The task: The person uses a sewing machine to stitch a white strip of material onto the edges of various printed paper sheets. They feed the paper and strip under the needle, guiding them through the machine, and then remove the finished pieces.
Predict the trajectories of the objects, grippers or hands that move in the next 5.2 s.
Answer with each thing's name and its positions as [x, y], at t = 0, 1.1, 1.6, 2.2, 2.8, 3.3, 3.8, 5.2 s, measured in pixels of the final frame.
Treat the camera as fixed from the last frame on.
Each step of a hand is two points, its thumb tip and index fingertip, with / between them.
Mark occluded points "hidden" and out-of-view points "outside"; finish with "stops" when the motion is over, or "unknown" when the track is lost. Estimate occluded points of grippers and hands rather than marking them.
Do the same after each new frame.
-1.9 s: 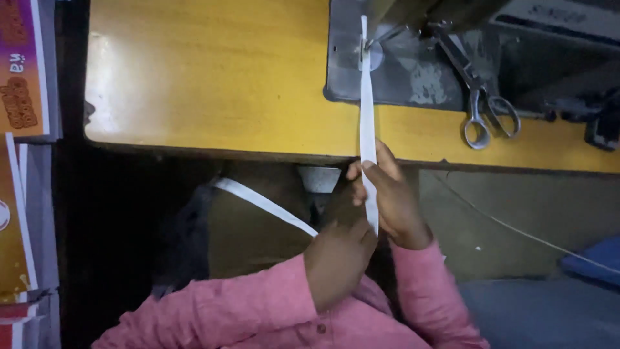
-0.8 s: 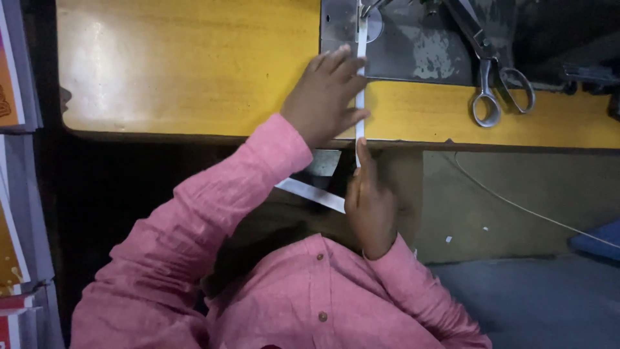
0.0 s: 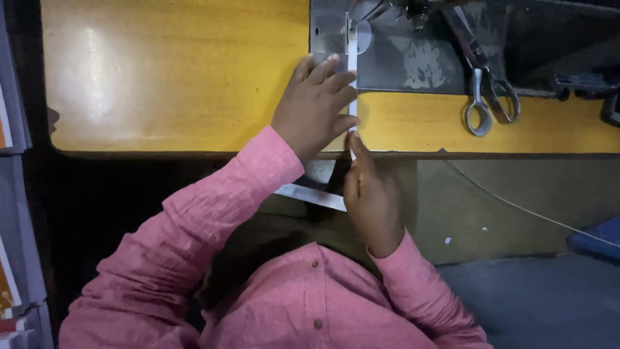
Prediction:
long white fabric strip: [353, 131] [356, 124] [357, 128] [358, 131] [364, 158] [362, 162] [359, 169] [356, 159]
red tomato paste flyer: hidden hidden hidden outside [284, 135] [285, 125] [286, 122] [290, 89]
left hand: [357, 119]/[352, 97] outside unknown
right hand: [357, 168]/[357, 136] [355, 179]/[361, 150] unknown

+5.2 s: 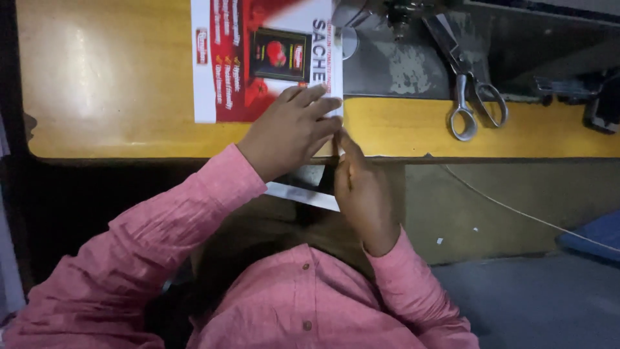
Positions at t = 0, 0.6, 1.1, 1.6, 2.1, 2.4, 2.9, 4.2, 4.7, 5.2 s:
long white fabric strip: [339, 141] [345, 106] [349, 87] [345, 148] [345, 153] [344, 157] [346, 149] [348, 147] [353, 155] [352, 174]
red tomato paste flyer: [266, 58] [276, 9] [268, 3] [268, 23] stops
blue and yellow Zesta flyer: hidden hidden hidden hidden hidden hidden hidden outside [281, 143] [280, 115]
left hand: [333, 134]/[341, 124] [334, 92]/[336, 91] [336, 71]/[342, 65] [354, 99]/[339, 98] [352, 121]/[350, 103] [355, 147]/[347, 121] [353, 137]/[349, 109] [135, 5]/[145, 13] [363, 194]/[352, 180] [342, 163]/[346, 137]
right hand: [343, 159]/[338, 131] [352, 116]/[345, 93] [355, 92]/[345, 73] [350, 169]/[350, 136] [346, 202]/[347, 170] [345, 198]/[342, 160] [345, 193]/[348, 161] [348, 199]/[349, 167] [359, 191]/[356, 160] [353, 196]/[355, 164]

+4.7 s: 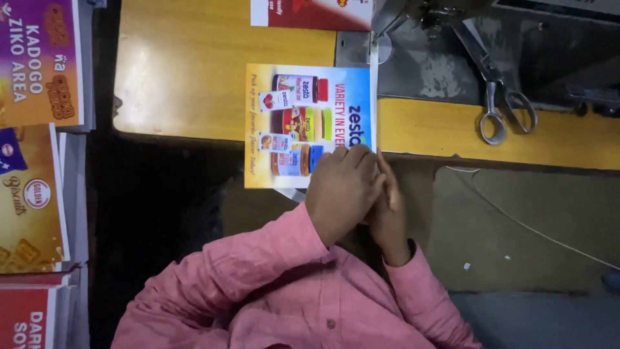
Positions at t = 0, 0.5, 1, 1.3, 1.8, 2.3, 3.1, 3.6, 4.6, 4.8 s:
long white fabric strip: [375, 141] [373, 161] [370, 159] [369, 157] [369, 153] [370, 136] [371, 100] [370, 79] [374, 153] [367, 155]
blue and yellow Zesta flyer: [310, 126] [313, 102] [311, 93] [311, 94] [312, 91] [312, 64] [315, 9] [312, 1] [305, 32] [305, 32]
left hand: [384, 177]/[373, 163] [365, 151]/[369, 126] [370, 138]/[369, 107] [369, 134]/[376, 101] [380, 142]/[372, 108] [369, 125]/[371, 104] [361, 86]/[368, 81] [364, 69]/[369, 62] [384, 103]/[376, 79] [381, 104]/[375, 79]
right hand: [379, 173]/[378, 148] [374, 182]/[377, 152] [372, 182]/[375, 153] [369, 185]/[371, 155] [368, 186]/[364, 152] [371, 173]/[373, 140] [377, 109]/[372, 89] [379, 85]/[367, 70] [377, 172]/[378, 147] [369, 180]/[375, 151]

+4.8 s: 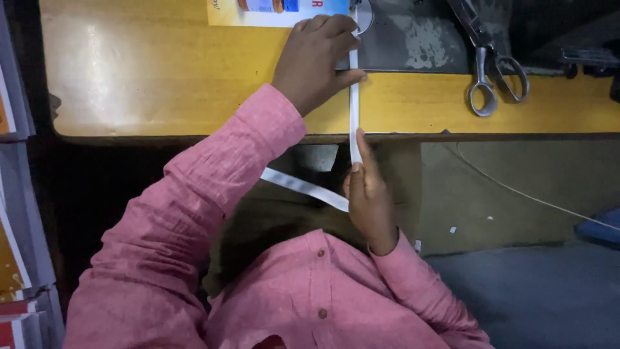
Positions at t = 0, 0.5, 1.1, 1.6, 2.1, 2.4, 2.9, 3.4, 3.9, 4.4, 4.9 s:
long white fabric strip: [354, 136] [356, 125] [355, 113] [355, 114] [353, 136] [356, 148] [360, 156] [358, 159] [357, 147] [358, 141] [355, 125]
purple and orange Kadogo flyer: outside outside outside outside [40, 42] [259, 96] [283, 95] [282, 104] [283, 107] [280, 96] [279, 68]
left hand: [365, 77]/[357, 48] [360, 114]/[358, 92] outside [26, 59]/outside [89, 66]/[91, 57] [316, 103]/[314, 101] [342, 105]/[343, 97] [348, 121]/[347, 100] [362, 130]/[358, 96] [363, 124]/[354, 86] [361, 97]/[355, 60]
right hand: [357, 164]/[362, 132] [353, 173]/[352, 141] [356, 175]/[357, 144] [354, 177]/[355, 147] [354, 180]/[356, 147] [361, 175]/[362, 145] [360, 177]/[362, 143] [358, 185]/[364, 150] [354, 189]/[359, 156] [355, 184]/[360, 149] [356, 167]/[359, 132]

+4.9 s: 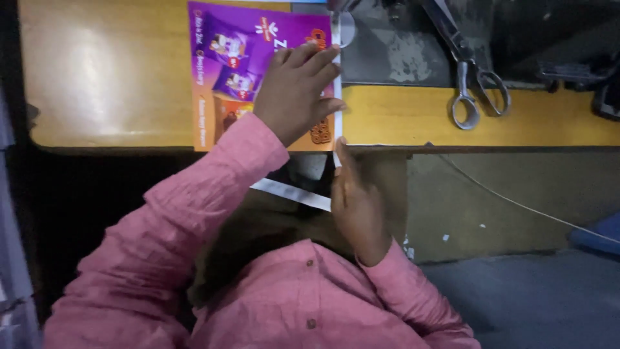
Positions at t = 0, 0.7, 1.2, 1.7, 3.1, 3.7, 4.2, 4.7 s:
long white fabric strip: [338, 134] [335, 112] [336, 83] [338, 96] [337, 135] [339, 127] stops
purple and orange Kadogo flyer: [263, 78] [254, 21] outside outside outside stops
left hand: [344, 106]/[338, 71] [328, 97]/[332, 94] [328, 64]/[326, 60] [333, 62]/[332, 56] [347, 121]/[339, 101] [341, 101]/[340, 79] unknown
right hand: [339, 176]/[342, 141] [338, 132]/[331, 105] [342, 93]/[334, 67] [346, 120]/[340, 94] [335, 178]/[334, 139] [338, 172]/[343, 140] [338, 172]/[345, 140] [343, 175]/[347, 142]

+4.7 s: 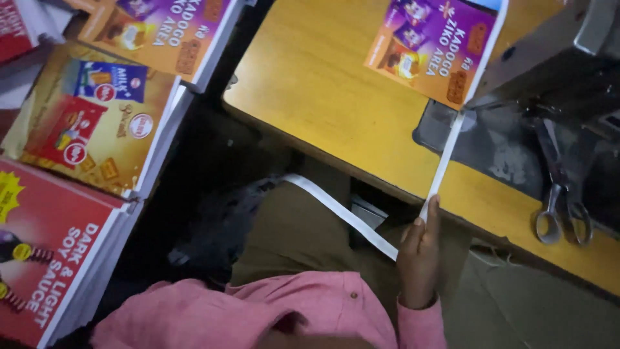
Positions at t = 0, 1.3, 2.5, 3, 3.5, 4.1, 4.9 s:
long white fabric strip: [435, 184] [428, 196] [424, 206] [425, 199] [427, 190] [434, 172] [446, 144]
golden biscuits flyer: [89, 116] [352, 138] [380, 144] [382, 142] [387, 125] [402, 92] [407, 74]
left hand: outside/[459, 343] [398, 172]/[396, 165] [431, 172]/[440, 155] [435, 188]/[435, 167] [433, 174]/[439, 159] [429, 161]/[435, 159] [443, 131]/[445, 127]
right hand: [422, 223]/[434, 199] [423, 216]/[436, 194] [415, 229]/[431, 201] [409, 233]/[423, 206] [414, 224]/[427, 197] [436, 183]/[433, 165] [453, 151]/[445, 135]

